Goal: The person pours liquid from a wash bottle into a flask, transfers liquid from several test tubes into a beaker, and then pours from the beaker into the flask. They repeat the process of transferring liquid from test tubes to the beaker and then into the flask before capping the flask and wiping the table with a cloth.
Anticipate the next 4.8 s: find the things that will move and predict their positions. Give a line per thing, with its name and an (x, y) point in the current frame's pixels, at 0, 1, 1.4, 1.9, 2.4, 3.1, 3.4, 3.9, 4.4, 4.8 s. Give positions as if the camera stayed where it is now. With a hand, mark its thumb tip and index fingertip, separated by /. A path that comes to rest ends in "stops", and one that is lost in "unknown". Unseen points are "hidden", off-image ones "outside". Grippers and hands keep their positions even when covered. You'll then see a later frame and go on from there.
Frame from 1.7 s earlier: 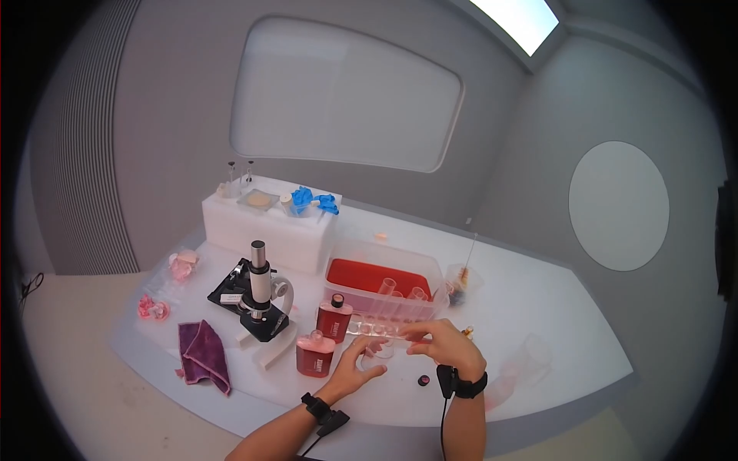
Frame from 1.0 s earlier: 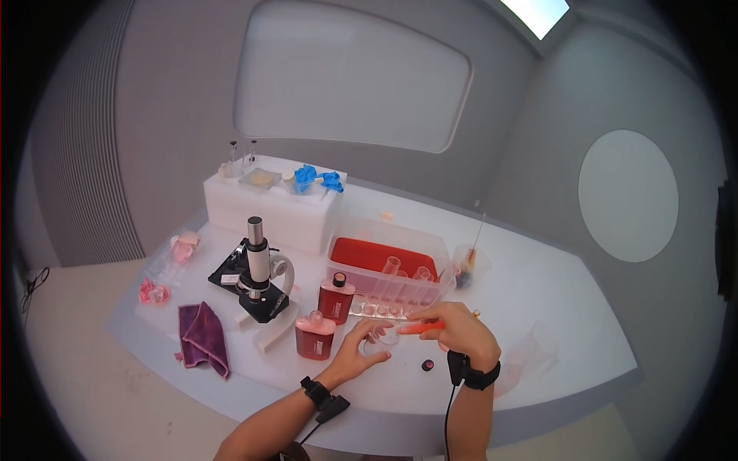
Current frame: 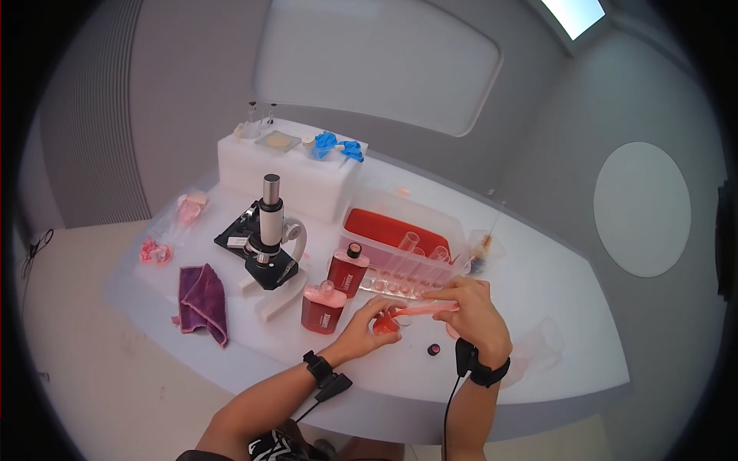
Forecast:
clear glass test tube: (429, 309) (434, 269) (388, 241) hidden hidden hidden hidden hidden hidden hidden
small glass beaker: (390, 322) (393, 325) (395, 324) (394, 322) (398, 322) (413, 322) (412, 325) (418, 315) (394, 309) (392, 308)
uncapped flat flask of red liquid: (323, 309) (323, 309) (323, 309) (323, 309) (323, 309) (323, 309) (328, 311) (362, 332) stops
left hand: (398, 339)/(402, 307) (399, 344)/(405, 313) (398, 344)/(404, 314) (399, 342)/(403, 312) (401, 340)/(395, 307) (311, 320)/(305, 280) (331, 326)/(332, 293) (359, 349)/(369, 322) (351, 349)/(362, 326) (350, 345)/(361, 326)
right hand: (437, 320)/(430, 297) (422, 281)/(431, 254) (383, 252)/(392, 229) (388, 250)/(395, 237) (395, 333)/(400, 306) (413, 327)/(417, 303) (409, 331)/(415, 305) (414, 335)/(416, 297) (396, 339)/(390, 292) (391, 335)/(386, 293)

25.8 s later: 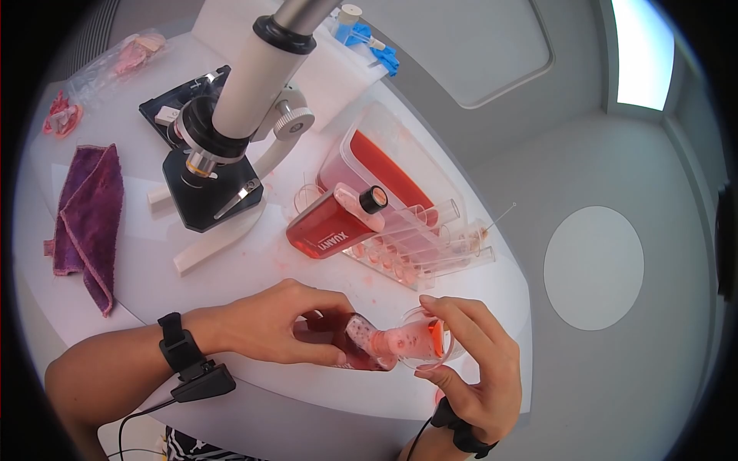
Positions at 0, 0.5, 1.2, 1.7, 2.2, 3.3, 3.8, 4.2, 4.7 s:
left hand: (340, 363)/(347, 328) (340, 363)/(346, 327) (341, 363)/(346, 328) (340, 363)/(345, 328) (337, 356)/(352, 322) (339, 347)/(353, 313) stops

